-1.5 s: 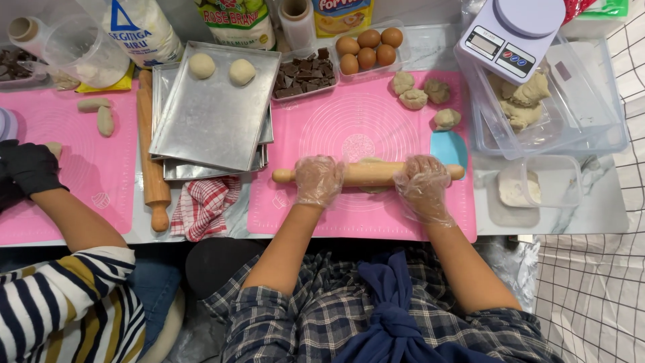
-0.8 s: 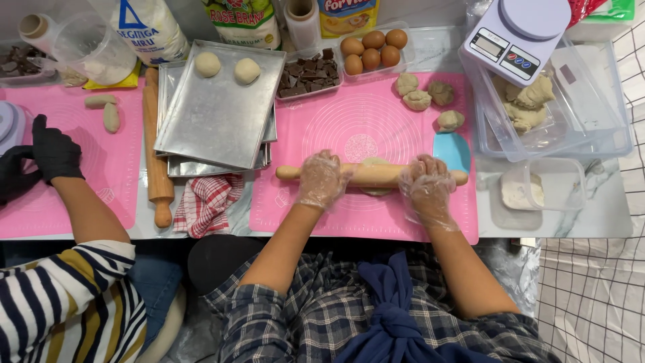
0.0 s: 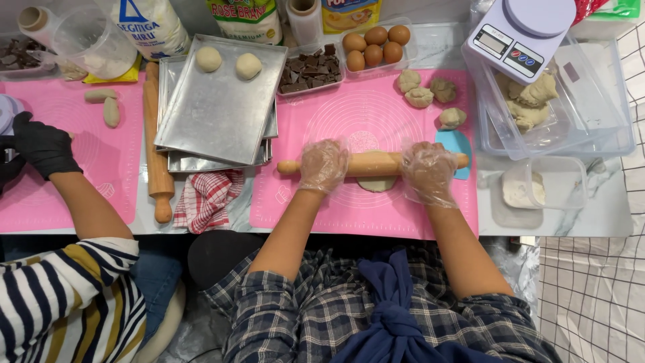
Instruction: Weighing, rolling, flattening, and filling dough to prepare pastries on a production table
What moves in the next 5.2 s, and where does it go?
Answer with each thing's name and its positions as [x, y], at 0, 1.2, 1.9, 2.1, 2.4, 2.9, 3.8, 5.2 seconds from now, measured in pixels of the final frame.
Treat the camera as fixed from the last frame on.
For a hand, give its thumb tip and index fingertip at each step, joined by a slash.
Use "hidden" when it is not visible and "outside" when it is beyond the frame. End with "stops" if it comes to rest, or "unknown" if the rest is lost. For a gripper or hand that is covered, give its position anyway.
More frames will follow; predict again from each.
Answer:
wooden rolling pin: [374, 164] [374, 151] [378, 182] [378, 172] [377, 154] [376, 183] [334, 138] [347, 145]
left hand: [347, 153]/[336, 152] [357, 132]/[343, 111] [369, 202]/[354, 164] [367, 181]/[355, 146] [363, 145]/[352, 119] [355, 212]/[354, 167] [332, 170]/[317, 154] [333, 179]/[324, 154]
right hand: [406, 159]/[418, 159] [412, 139]/[423, 136] [413, 191]/[429, 178] [411, 173]/[429, 160] [403, 136]/[418, 145] [400, 195]/[416, 179] [378, 170]/[388, 150] [394, 166]/[396, 146]

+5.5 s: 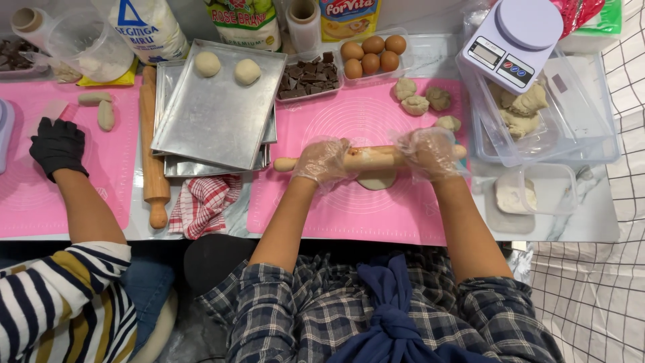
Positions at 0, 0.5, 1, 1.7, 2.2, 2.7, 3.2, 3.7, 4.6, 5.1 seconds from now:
wooden rolling pin: [370, 158] [370, 162] [369, 177] [369, 175] [369, 149] [371, 155] [370, 143] [359, 140] [340, 130] [361, 154]
flat round of dough: [375, 173] [375, 173] [375, 173] [375, 173] [377, 150] [376, 163] [375, 169] [368, 169] [370, 158] [371, 165]
left hand: [351, 180]/[347, 154] [354, 149]/[344, 153] [353, 186]/[342, 169] [356, 182]/[343, 162] [349, 130]/[340, 138] [349, 159]/[343, 145] [352, 166]/[348, 135] [343, 171]/[335, 151] [329, 165]/[316, 141] [346, 179]/[336, 157]
right hand: [401, 147]/[407, 137] [394, 168]/[410, 158] [394, 179]/[405, 162] [395, 175]/[409, 161] [395, 137]/[405, 136] [372, 165]/[380, 168] [385, 184]/[393, 175] [367, 171]/[376, 148] [370, 173]/[376, 170] [395, 137]/[406, 138]

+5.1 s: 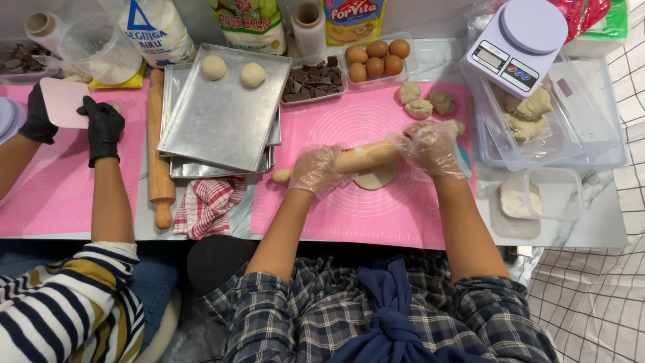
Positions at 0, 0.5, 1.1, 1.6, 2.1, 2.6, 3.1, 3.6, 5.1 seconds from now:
wooden rolling pin: [364, 157] [366, 167] [368, 188] [364, 169] [367, 151] [367, 171] [371, 174] [345, 142] [369, 158]
left hand: [349, 183]/[339, 161] [348, 200]/[339, 165] [353, 235]/[348, 185] [361, 180]/[345, 146] [350, 140]/[334, 123] [357, 196]/[342, 157] [359, 197]/[341, 175] [339, 170]/[325, 158] [360, 179]/[344, 159]
right hand: [398, 141]/[410, 142] [391, 165]/[401, 163] [389, 199]/[407, 182] [406, 154]/[413, 156] [387, 116]/[402, 119] [399, 161]/[411, 149] [426, 171]/[432, 172] [372, 168]/[378, 155] [398, 147]/[409, 147]

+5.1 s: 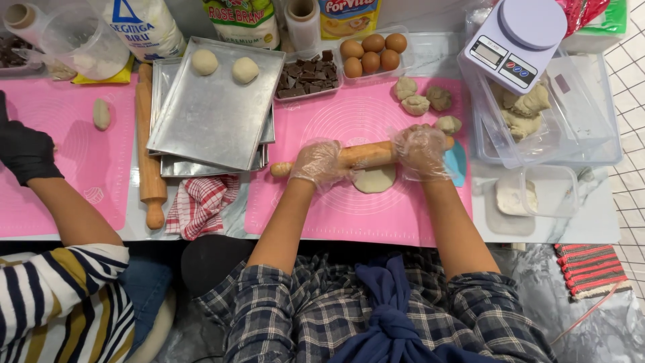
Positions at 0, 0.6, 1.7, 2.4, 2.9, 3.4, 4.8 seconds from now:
wooden rolling pin: [363, 156] [365, 174] [363, 145] [362, 176] [373, 161] [371, 153] [326, 125]
flat round of dough: [373, 172] [373, 172] [373, 172] [373, 172] [370, 177] [373, 171] [382, 143]
left hand: [353, 178]/[337, 158] [357, 192]/[339, 168] [347, 132]/[336, 135] [349, 202]/[333, 178] [345, 185]/[346, 179] [331, 179]/[339, 180] [320, 166]/[320, 148]
right hand: [393, 145]/[404, 145] [395, 175]/[407, 157] [394, 123]/[404, 110] [419, 179]/[425, 179] [374, 175]/[382, 167] [382, 161]/[386, 158] [383, 143]/[390, 135]

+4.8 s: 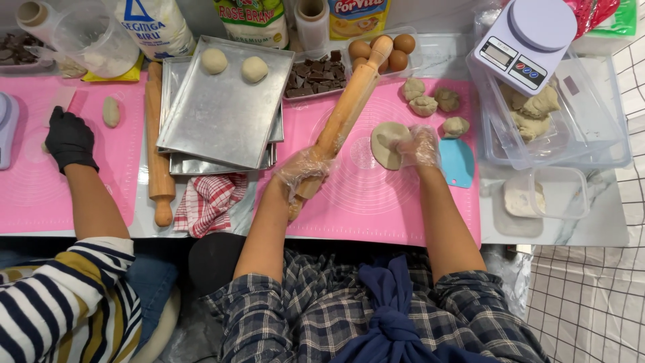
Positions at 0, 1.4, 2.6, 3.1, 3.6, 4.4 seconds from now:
wooden rolling pin: [338, 127] [370, 161] [374, 173] [367, 154] [372, 178] [329, 152]
flat round of dough: [391, 145] [381, 170] stops
left hand: [331, 167]/[330, 150] [353, 188]/[349, 164] [364, 181]/[349, 154] [339, 158]/[334, 140] [356, 195]/[352, 171] [331, 171]/[318, 149]
right hand: [392, 146]/[399, 138] [402, 146]/[413, 142] [405, 168]/[414, 153] [395, 144]/[405, 141] [392, 194]/[405, 164] [361, 187]/[364, 150]

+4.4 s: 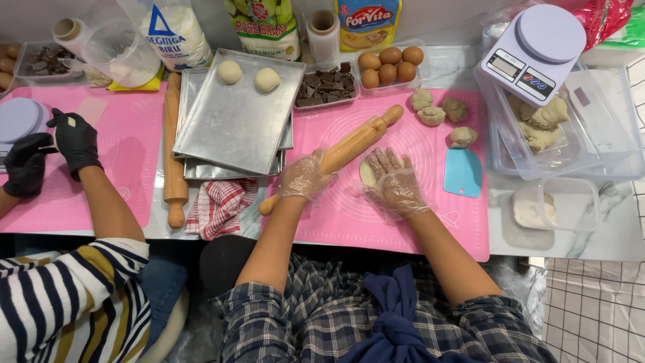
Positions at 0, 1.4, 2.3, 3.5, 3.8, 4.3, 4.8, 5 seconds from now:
dark chocolate pieces: hidden hidden hidden [346, 66] [351, 66] [360, 63] [379, 172] [381, 174]
left hand: [336, 177]/[324, 155] [326, 90]/[328, 86] [344, 79]/[344, 72] [353, 72]/[348, 65] [356, 72]/[354, 66] [368, 68]/[364, 66] [386, 176]/[382, 175] [382, 169]/[379, 159]
right hand: [365, 193]/[369, 157] [410, 160]/[414, 149] stops

